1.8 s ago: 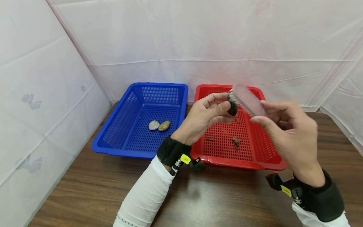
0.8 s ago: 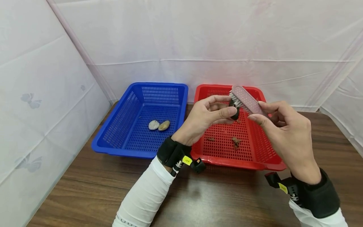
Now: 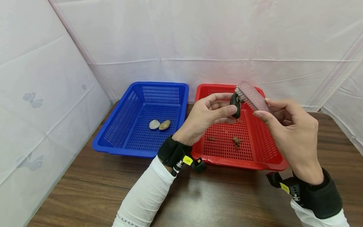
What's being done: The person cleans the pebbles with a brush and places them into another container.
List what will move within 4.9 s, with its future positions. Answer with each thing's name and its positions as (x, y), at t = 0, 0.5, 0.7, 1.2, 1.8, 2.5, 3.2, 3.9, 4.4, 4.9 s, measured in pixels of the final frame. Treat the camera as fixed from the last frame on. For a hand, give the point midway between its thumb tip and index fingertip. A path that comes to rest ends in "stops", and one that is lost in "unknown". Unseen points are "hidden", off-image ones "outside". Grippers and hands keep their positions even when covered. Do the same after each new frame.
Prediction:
dark green-black pebble: (235, 105) (237, 107) (236, 106) (230, 99) (225, 94) (226, 97) (238, 106) (225, 96) (225, 95) (236, 106)
pink scrub brush: (252, 98) (252, 99) (252, 99) (247, 102) (242, 102) (243, 102) (251, 98) (237, 100) (239, 99) (244, 96)
left hand: (229, 102) (230, 103) (230, 102) (224, 95) (220, 92) (220, 93) (229, 99) (223, 94) (219, 92) (227, 99)
right hand: (257, 109) (257, 110) (257, 110) (252, 112) (249, 113) (250, 112) (253, 109) (244, 112) (245, 111) (250, 108)

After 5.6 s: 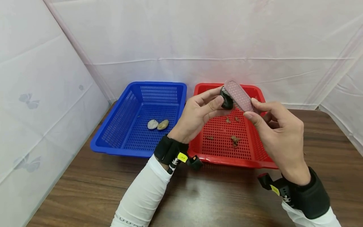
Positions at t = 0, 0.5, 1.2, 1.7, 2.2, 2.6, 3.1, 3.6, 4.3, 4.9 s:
dark green-black pebble: (227, 99) (228, 100) (225, 98) (237, 110) (225, 95) (227, 101) (218, 93) (228, 100) (226, 99) (222, 94)
left hand: (221, 95) (221, 95) (219, 92) (231, 105) (220, 92) (223, 95) (216, 89) (223, 95) (221, 98) (219, 94)
right hand: (247, 109) (246, 108) (241, 109) (248, 108) (246, 108) (244, 108) (237, 112) (247, 107) (246, 110) (241, 111)

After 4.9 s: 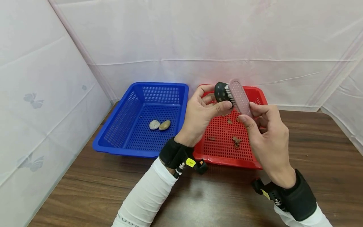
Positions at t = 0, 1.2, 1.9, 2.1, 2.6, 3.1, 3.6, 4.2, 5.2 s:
dark green-black pebble: (223, 95) (229, 98) (222, 92) (228, 99) (232, 101) (230, 98) (221, 90) (221, 92) (231, 100)
pink scrub brush: (239, 98) (245, 96) (239, 102) (242, 100) (253, 93) (248, 97) (233, 106) (239, 102) (247, 98)
left hand: (221, 95) (224, 97) (220, 92) (225, 96) (227, 97) (225, 92) (216, 87) (217, 87) (226, 94)
right hand: (243, 112) (247, 111) (243, 112) (245, 111) (254, 104) (249, 108) (235, 117) (241, 112) (247, 109)

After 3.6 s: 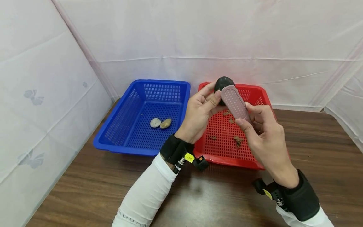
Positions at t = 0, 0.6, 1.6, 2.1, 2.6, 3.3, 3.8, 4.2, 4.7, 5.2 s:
dark green-black pebble: (223, 88) (224, 90) (234, 98) (232, 99) (225, 95) (222, 92) (236, 98) (220, 90) (240, 102) (227, 94)
pink scrub brush: (235, 105) (241, 101) (250, 97) (247, 99) (238, 103) (235, 105) (256, 95) (239, 103) (257, 94) (245, 98)
left hand: (218, 85) (219, 85) (228, 92) (225, 92) (223, 92) (220, 90) (230, 94) (217, 87) (234, 97) (224, 92)
right hand: (238, 116) (244, 111) (250, 108) (247, 109) (240, 112) (239, 112) (255, 104) (242, 112) (255, 105) (248, 108)

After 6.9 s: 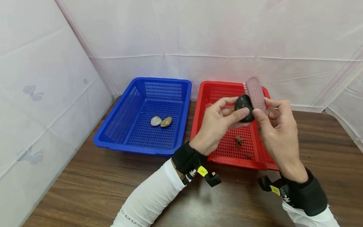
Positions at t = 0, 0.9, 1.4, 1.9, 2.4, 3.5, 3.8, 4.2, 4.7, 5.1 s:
dark green-black pebble: (244, 108) (230, 98) (241, 107) (227, 97) (243, 108) (236, 103) (224, 93) (238, 102) (225, 92) (229, 96)
pink scrub brush: (256, 96) (243, 99) (256, 94) (240, 101) (256, 94) (251, 97) (240, 102) (253, 95) (241, 101) (243, 99)
left hand: (238, 103) (227, 96) (237, 103) (224, 92) (237, 103) (230, 98) (221, 91) (232, 97) (220, 87) (224, 90)
right hand: (253, 107) (244, 110) (255, 105) (241, 112) (254, 105) (251, 107) (243, 111) (252, 105) (243, 111) (244, 111)

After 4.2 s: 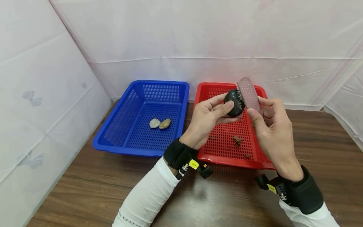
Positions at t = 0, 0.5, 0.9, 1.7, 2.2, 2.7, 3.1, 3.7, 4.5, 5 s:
dark green-black pebble: (234, 103) (220, 92) (225, 96) (220, 92) (209, 85) (213, 85) (222, 92) (238, 108) (233, 105) (232, 100)
pink scrub brush: (249, 95) (237, 101) (239, 100) (236, 103) (232, 106) (232, 105) (239, 101) (250, 95) (245, 97) (249, 94)
left hand: (228, 98) (215, 88) (220, 91) (218, 90) (206, 83) (205, 81) (218, 88) (233, 101) (231, 99) (227, 95)
right hand: (248, 105) (239, 112) (240, 111) (239, 113) (236, 115) (234, 115) (239, 111) (250, 105) (245, 107) (250, 105)

